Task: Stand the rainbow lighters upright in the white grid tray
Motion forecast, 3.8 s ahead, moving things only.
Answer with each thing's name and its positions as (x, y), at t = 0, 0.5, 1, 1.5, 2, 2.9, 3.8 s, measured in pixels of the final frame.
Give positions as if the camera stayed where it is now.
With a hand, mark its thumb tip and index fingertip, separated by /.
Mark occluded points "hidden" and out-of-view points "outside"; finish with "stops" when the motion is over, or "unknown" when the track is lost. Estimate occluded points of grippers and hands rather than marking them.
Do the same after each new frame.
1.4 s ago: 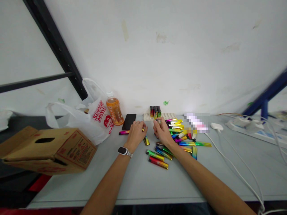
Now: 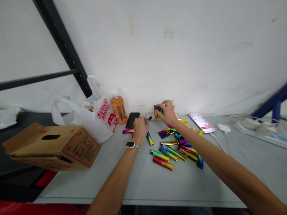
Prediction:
blue-gold lighter: (148, 120) (159, 120) (167, 124) (166, 124) (164, 122) (156, 111) (157, 110)
blue-gold lighter: (150, 139) (150, 139) (150, 139) (150, 139) (150, 138) (154, 130) (155, 121)
left hand: (148, 122)/(147, 120) (155, 119)/(155, 123) (158, 126)/(155, 132) (158, 129)/(154, 134) (154, 136)/(146, 139) (155, 133)/(151, 134) (156, 125)/(153, 126)
right hand: (157, 110)/(156, 107) (163, 115)/(160, 119) (163, 121)/(165, 130) (163, 121)/(164, 129) (160, 121)/(161, 122) (155, 112)/(155, 111) (156, 112)/(156, 111)

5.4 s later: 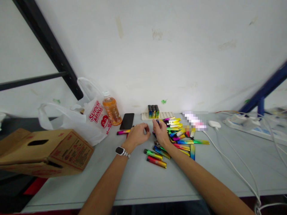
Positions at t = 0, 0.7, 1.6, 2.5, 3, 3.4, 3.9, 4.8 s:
blue-gold lighter: (157, 122) (154, 121) (146, 109) stops
dark gold rainbow lighter: hidden hidden hidden (140, 129) (142, 122) (146, 119) (156, 123) (156, 124)
left hand: (148, 132)/(148, 132) (148, 132)/(149, 132) (145, 132)/(148, 124) (142, 129)/(140, 131) (145, 122)/(144, 119) (149, 122)/(148, 120) (143, 124)/(145, 126) (147, 127)/(148, 129)
right hand: (153, 120)/(155, 128) (149, 121)/(150, 121) (144, 109)/(144, 109) (143, 107)/(145, 108) (143, 110)/(143, 102) (145, 119)/(143, 119) (150, 122)/(154, 130) (152, 121)/(155, 131)

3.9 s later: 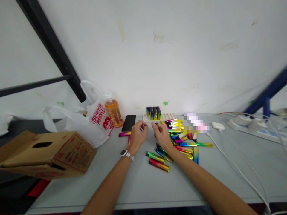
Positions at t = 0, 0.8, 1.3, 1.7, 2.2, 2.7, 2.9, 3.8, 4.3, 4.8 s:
dark gold rainbow lighter: (157, 125) (157, 126) (154, 122) (149, 113) stops
magenta-gold lighter: (125, 134) (125, 134) (125, 134) (125, 134) (125, 134) (125, 134) (136, 133) (148, 123) (155, 126) (159, 127)
left hand: (145, 126)/(147, 128) (148, 129)/(150, 131) (148, 130)/(149, 132) (146, 134)/(146, 130) (148, 136)/(149, 132) (151, 137)/(148, 133) (154, 137)/(154, 133) (149, 121)/(146, 121) (150, 123)/(150, 132) (151, 124)/(152, 134)
right hand: (152, 124)/(156, 132) (153, 124)/(156, 133) (150, 123)/(150, 124) (147, 112)/(147, 109) (146, 111)/(145, 110) (145, 111)/(146, 110) (146, 111)/(145, 109) (151, 124)/(152, 122) (157, 118)/(156, 121) (160, 120)/(158, 130)

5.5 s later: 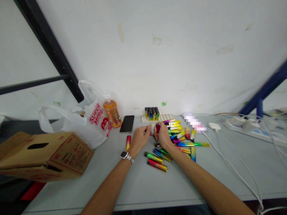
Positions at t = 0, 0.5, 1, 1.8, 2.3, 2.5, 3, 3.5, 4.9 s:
magenta-gold lighter: (158, 128) (155, 125) (145, 113) stops
red-orange-gold lighter: (128, 142) (128, 142) (128, 142) (128, 142) (145, 139) (146, 135) (153, 124) (158, 130) (157, 127)
left hand: (151, 124)/(152, 135) (150, 125)/(151, 136) (149, 129)/(149, 137) (148, 131)/(148, 136) (148, 124)/(147, 129) (141, 120)/(141, 126) (138, 124)/(139, 131) (146, 128)/(147, 135) (148, 131)/(149, 137)
right hand: (158, 120)/(156, 131) (154, 119)/(151, 121) (145, 111)/(143, 110) (145, 112)/(146, 112) (154, 116)/(153, 116) (150, 129)/(154, 130) (150, 126)/(150, 124) (156, 123)/(154, 131) (155, 124)/(154, 128)

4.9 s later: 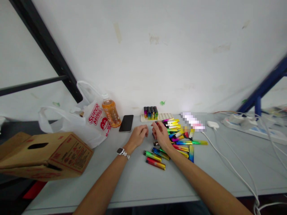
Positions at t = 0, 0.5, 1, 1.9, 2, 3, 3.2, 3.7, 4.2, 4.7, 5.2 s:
red-orange-gold lighter: (155, 126) (144, 112) (140, 111) (141, 112) (141, 112) (141, 112) (141, 112) (141, 112) (141, 112) (141, 112) hidden
purple-pink rainbow lighter: (154, 133) (154, 133) (154, 133) (148, 126) (148, 125) (155, 126) (155, 126) (155, 126) (154, 125) (143, 114) (141, 113)
left hand: (147, 130)/(147, 136) (152, 136)/(154, 132) (152, 137)/(153, 133) (148, 127)/(146, 126) (147, 125)/(146, 124) (147, 124)/(147, 128) (147, 124)/(147, 129) (148, 125)/(148, 130) (148, 126)/(148, 130) (148, 132)/(148, 135) (148, 133)/(148, 135)
right hand: (153, 123)/(152, 127) (143, 113)/(141, 109) (140, 110)/(140, 110) (147, 115)/(148, 116) (147, 117)/(148, 118) (151, 125)/(153, 133) (151, 124)/(153, 133) (151, 124)/(153, 133) (151, 124)/(150, 127) (143, 113)/(142, 110) (141, 110)/(140, 111)

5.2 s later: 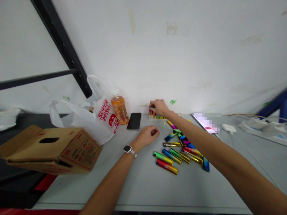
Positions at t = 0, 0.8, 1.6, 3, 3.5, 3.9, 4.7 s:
dark blue rainbow lighter: (170, 137) (168, 136) (166, 120) hidden (157, 112) (151, 111) (152, 111)
silver-gold lighter: (172, 145) (172, 145) (172, 145) hidden (173, 144) (160, 136) (162, 124)
left hand: (159, 133)/(159, 135) (168, 139)/(165, 136) (164, 129)/(162, 119) (162, 137)/(162, 136) (170, 147)/(163, 141) (159, 139)/(155, 136) (161, 122)/(159, 120)
right hand: (151, 108)/(150, 108) (164, 114)/(163, 113) (164, 120)/(165, 130) unknown

